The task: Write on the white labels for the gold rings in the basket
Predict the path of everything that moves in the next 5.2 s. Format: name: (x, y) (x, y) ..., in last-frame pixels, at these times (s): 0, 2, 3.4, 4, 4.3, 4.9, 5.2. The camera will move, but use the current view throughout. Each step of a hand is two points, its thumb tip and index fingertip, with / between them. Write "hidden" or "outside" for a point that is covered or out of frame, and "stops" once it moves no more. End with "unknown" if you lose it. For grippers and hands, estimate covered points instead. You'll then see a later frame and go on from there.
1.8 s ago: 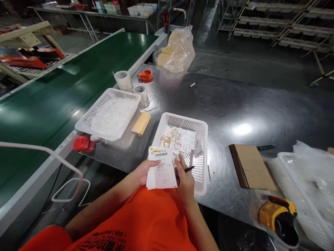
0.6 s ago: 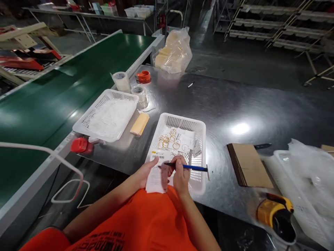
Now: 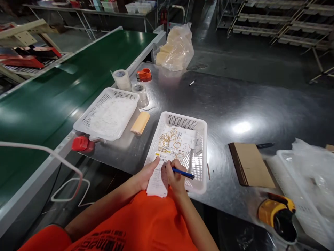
blue pen: (180, 172) (181, 174) (178, 159) (181, 161) (181, 150) (177, 158) (179, 162)
stack of white labels: (158, 175) hidden (150, 167) (161, 158) (161, 157) (154, 164) (153, 162)
right hand: (168, 161)/(172, 172) (169, 164)/(174, 175) (179, 160)/(180, 157) (182, 159)/(178, 159) (183, 152)/(180, 149) (179, 158)/(178, 157) (178, 159)/(182, 160)

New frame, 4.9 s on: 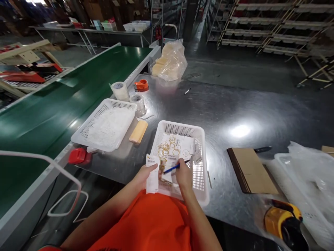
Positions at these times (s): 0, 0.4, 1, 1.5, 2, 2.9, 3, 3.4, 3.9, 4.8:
blue pen: (176, 167) (178, 171) (169, 179) (189, 177) (175, 189) (174, 187) (174, 187) (173, 186) (173, 186) hidden
stack of white labels: (152, 174) (152, 172) (157, 179) (157, 179) (157, 180) (156, 181) (156, 181) (156, 181) (157, 182) (151, 176)
white barcode label: (170, 169) (168, 170) (158, 178) (157, 179) (157, 179) (156, 180) (156, 180) (156, 181) (157, 181) (151, 176)
left hand: (158, 165)/(159, 166) (156, 159)/(161, 161) (159, 162)/(168, 170) (158, 163)/(169, 172) (158, 164)/(170, 170) (159, 165)/(169, 169) (159, 165)/(169, 169) (159, 166)/(169, 170) (159, 166)/(168, 169) (150, 163)/(159, 166)
right hand: (178, 166)/(177, 165) (177, 168)/(181, 168) (169, 178)/(167, 177) (180, 169)/(173, 166) (159, 179)/(167, 191) (162, 179)/(168, 191) stops

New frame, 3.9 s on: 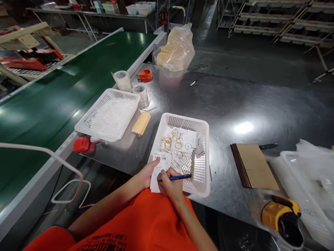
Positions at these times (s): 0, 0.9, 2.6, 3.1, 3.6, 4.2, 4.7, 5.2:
blue pen: (175, 178) hidden (211, 178) (189, 166) (177, 173) (165, 186) (183, 159) (179, 167)
stack of white labels: (159, 173) (153, 168) (160, 165) (157, 160) (155, 165) (157, 165) (159, 171) (161, 176)
white barcode label: (159, 172) (153, 167) (160, 165) (157, 160) hidden hidden hidden hidden
white label with yellow mark: hidden hidden (186, 167) (173, 161) (169, 152) (158, 164) (159, 170) (161, 175)
left hand: (162, 158)/(171, 162) (153, 154)/(162, 158) (159, 152)/(170, 156) (157, 149)/(165, 154) (155, 147)/(169, 156) (158, 151)/(171, 161) (159, 153)/(170, 163) (162, 157)/(173, 165)

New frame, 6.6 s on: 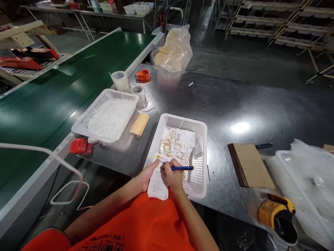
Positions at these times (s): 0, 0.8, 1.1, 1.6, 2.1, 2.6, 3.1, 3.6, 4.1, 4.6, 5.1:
blue pen: (178, 168) (177, 168) (193, 158) (184, 154) (179, 179) (173, 182) (178, 177) (176, 179) stops
stack of white labels: (159, 178) (159, 177) (155, 174) (152, 170) (155, 172) (159, 175) stops
white label with yellow mark: (159, 177) (159, 177) (155, 173) (152, 169) hidden hidden hidden hidden hidden hidden hidden
white barcode label: hidden hidden hidden (174, 152) (163, 172) (159, 174) stops
left hand: (161, 159)/(171, 166) (161, 160)/(172, 166) (155, 156)/(166, 166) (150, 154)/(161, 163) unknown
right hand: (167, 162)/(171, 171) (166, 163)/(171, 172) (187, 151)/(184, 149) (186, 151)/(181, 149) (175, 170)/(170, 170) (169, 172)/(163, 171) (162, 169)/(164, 179) (162, 168)/(167, 180) stops

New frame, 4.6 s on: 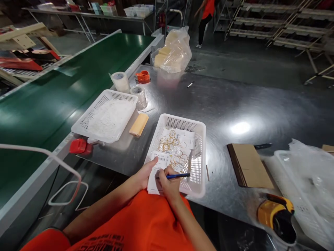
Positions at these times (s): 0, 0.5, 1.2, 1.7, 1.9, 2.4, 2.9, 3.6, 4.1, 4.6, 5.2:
blue pen: (174, 176) (174, 176) (183, 174) (190, 148) (189, 150) (194, 158) (198, 166) (174, 182) (166, 191) (182, 163) (178, 168)
stack of white labels: (157, 174) (157, 173) (157, 173) (152, 170) (152, 168) (148, 162) (152, 159) (154, 169) (155, 165) (158, 172) (158, 176)
white barcode label: (157, 173) (157, 173) (157, 172) (152, 169) (152, 167) (148, 162) (152, 159) (153, 169) hidden hidden hidden
white barcode label: hidden hidden hidden (180, 152) (176, 146) (182, 148) (180, 152) (165, 153) (156, 165) (158, 171) (158, 175)
left hand: (159, 158)/(169, 165) (160, 158)/(170, 164) (158, 158)/(168, 164) (152, 155)/(162, 163) (151, 154)/(160, 161) (148, 149)/(158, 154) (152, 142)/(167, 152) (151, 145)/(169, 155) (157, 149)/(169, 162) (160, 155)/(169, 163) (161, 158)/(172, 165)
right hand: (162, 169)/(168, 180) (162, 169)/(168, 180) (172, 163)/(171, 167) (190, 146)/(188, 145) (191, 146)/(187, 146) (195, 151)/(190, 153) (195, 158)/(190, 158) (173, 170)/(169, 169) (162, 182)/(158, 183) (170, 154)/(171, 163) (165, 159)/(168, 170)

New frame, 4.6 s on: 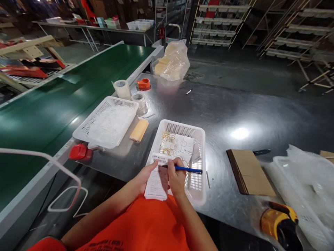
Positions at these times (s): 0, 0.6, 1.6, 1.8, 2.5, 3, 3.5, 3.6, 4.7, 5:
blue pen: (182, 169) (179, 174) (177, 173) (177, 174) (176, 175) (193, 161) (204, 170) (206, 184) (184, 185) (177, 186)
white barcode label: hidden hidden hidden hidden hidden (184, 166) (188, 155) (176, 159) (160, 179) (158, 179)
left hand: (160, 160)/(169, 169) (162, 164)/(172, 171) (162, 165)/(168, 173) (162, 165)/(168, 173) (161, 166)/(167, 174) (152, 160)/(162, 169) (154, 160)/(164, 171) (156, 161)/(166, 172) (162, 162)/(171, 174) (161, 163)/(172, 171)
right hand: (170, 160)/(171, 169) (165, 164)/(169, 176) (166, 166)/(170, 177) (166, 166)/(170, 177) (165, 168)/(168, 178) (194, 157)/(190, 153) (201, 163)/(197, 160) (197, 170)/(193, 166) (172, 173)/(165, 179) (161, 177)/(168, 188)

